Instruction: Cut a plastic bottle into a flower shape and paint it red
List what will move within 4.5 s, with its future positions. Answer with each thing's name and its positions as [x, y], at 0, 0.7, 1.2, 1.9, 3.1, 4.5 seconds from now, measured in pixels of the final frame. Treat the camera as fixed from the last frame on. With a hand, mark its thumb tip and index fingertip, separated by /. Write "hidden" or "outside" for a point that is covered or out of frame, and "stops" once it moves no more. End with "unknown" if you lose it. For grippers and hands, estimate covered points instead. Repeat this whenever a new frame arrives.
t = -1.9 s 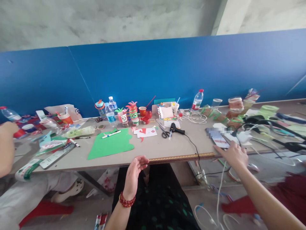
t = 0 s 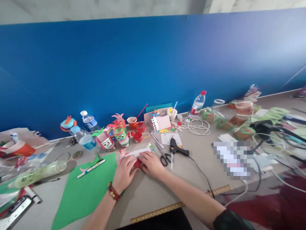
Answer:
white paper with red emblem: [140, 154] [139, 153] [137, 152] [136, 157] [132, 158] [131, 155]
red paper scrap: [138, 164] [145, 163] [145, 160] [143, 167] [135, 179] [135, 179]
left hand: [137, 167]/[139, 161] [137, 169]/[140, 160] [134, 166]/[136, 162] [135, 168]/[136, 161] [135, 179]/[133, 162] [141, 174]/[140, 160]
right hand: [142, 166]/[138, 159] [145, 165]/[142, 161] [147, 161]/[142, 160] [146, 161]/[141, 155] [146, 162]/[141, 158] [146, 164]/[141, 158]

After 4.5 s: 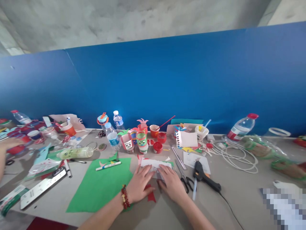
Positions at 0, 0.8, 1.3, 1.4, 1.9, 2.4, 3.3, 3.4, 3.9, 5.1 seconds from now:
pink face cup with green leaves: [127, 142] [126, 144] [145, 169] [147, 169] [151, 170] [152, 170] [125, 135] [126, 132] [129, 127] [131, 125]
small blue cup: hidden [133, 137] [133, 137] [133, 137] [134, 137] [130, 131] [133, 135] stops
white paper with red emblem: [155, 166] [163, 172] stops
left hand: [155, 189]/[156, 173] [123, 147]/[125, 146] [136, 171]/[140, 172] [137, 172]/[141, 170] [136, 140]/[127, 129] [135, 132]/[125, 122] [127, 139]/[119, 132] [127, 135]/[119, 129] [130, 128]/[125, 122] [130, 132]/[124, 124]
right hand: [162, 180]/[157, 171] [161, 178]/[158, 169] [147, 179]/[150, 159] [147, 178]/[149, 160] [151, 179]/[154, 163] [152, 179]/[154, 163] [151, 178]/[152, 162] [151, 178]/[151, 164] [152, 179]/[150, 165] [152, 179]/[150, 167]

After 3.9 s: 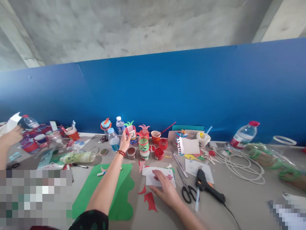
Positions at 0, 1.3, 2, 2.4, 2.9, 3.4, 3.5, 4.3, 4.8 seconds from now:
green face cup with red leaves: [144, 145] [144, 145] [144, 146] [132, 144] stops
left hand: [131, 133]/[127, 127] [132, 137]/[126, 129] [147, 150]/[140, 137] [137, 149]/[129, 138] [135, 152]/[126, 142] unknown
right hand: [152, 186]/[151, 172] [152, 186]/[151, 173] [152, 186]/[151, 174] [153, 187]/[151, 174] [153, 186]/[151, 174] [152, 187]/[150, 175] [152, 187]/[150, 175] [169, 177]/[166, 170] [196, 148]/[194, 144]

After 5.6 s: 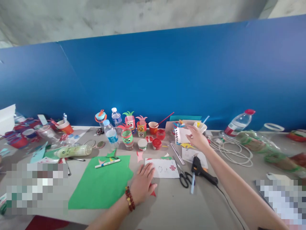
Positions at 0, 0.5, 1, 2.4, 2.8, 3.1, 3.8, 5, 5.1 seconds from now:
right hand: [188, 134]/[185, 126] [184, 136]/[183, 128] [186, 141]/[185, 134] [153, 148]/[156, 137] [182, 132]/[181, 125] [188, 135]/[185, 133] [188, 132]/[185, 129] [212, 142]/[213, 138] [209, 142]/[213, 137]

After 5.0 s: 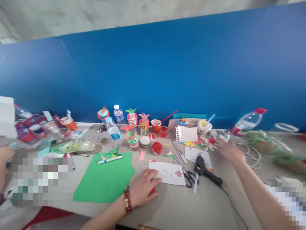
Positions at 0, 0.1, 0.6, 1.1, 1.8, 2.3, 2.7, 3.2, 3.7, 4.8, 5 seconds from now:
water bottle with blue cap and label: [114, 131] [114, 131] [114, 131] [142, 177] [158, 179] [155, 181] [151, 180] [156, 183] [152, 180] [116, 126] [114, 125]
left hand: [157, 196]/[161, 181] [157, 197]/[161, 182] [115, 133]/[100, 125] [134, 175]/[135, 162] [162, 183]/[160, 171] [155, 190]/[156, 173] [154, 194]/[151, 171] [155, 199]/[152, 173] [153, 197]/[150, 176] [122, 132]/[115, 129] [121, 134]/[113, 129]
right hand: [215, 141]/[217, 138] [213, 141]/[217, 136] [190, 156]/[187, 151] [159, 201]/[157, 174] [157, 192]/[161, 172] [154, 197]/[155, 174] [153, 195]/[151, 178] [159, 199]/[155, 178] [155, 199]/[154, 180] [159, 194]/[156, 183] [164, 194]/[161, 184]

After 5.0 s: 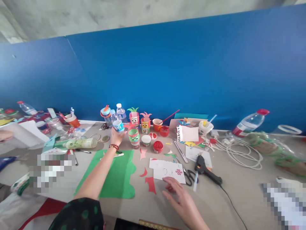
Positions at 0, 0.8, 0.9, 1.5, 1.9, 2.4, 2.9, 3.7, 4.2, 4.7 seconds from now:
water bottle with blue cap and label: [117, 123] [102, 139] [102, 139] [100, 140] [108, 128] [113, 134] [116, 134] stops
pale green plastic bottle: [80, 144] [129, 182] [146, 190] [176, 187] [174, 188] [173, 188] [169, 182] [163, 179] [154, 164] [156, 163]
left hand: [124, 132]/[116, 127] [127, 192]/[122, 170] [143, 211]/[133, 185] [103, 148]/[95, 143] [111, 140]/[103, 134] [114, 140]/[107, 136] [149, 181]/[150, 166] [161, 181]/[160, 169] [151, 163]/[156, 165] [150, 161]/[158, 161]
right hand: [165, 191]/[162, 181] [157, 188]/[151, 178] [161, 182]/[151, 176] [179, 180]/[171, 178] [177, 182]/[171, 178] [175, 182]/[170, 177] [170, 178]/[165, 174] [172, 176]/[167, 168] [193, 181]/[192, 178] [195, 177]/[194, 177]

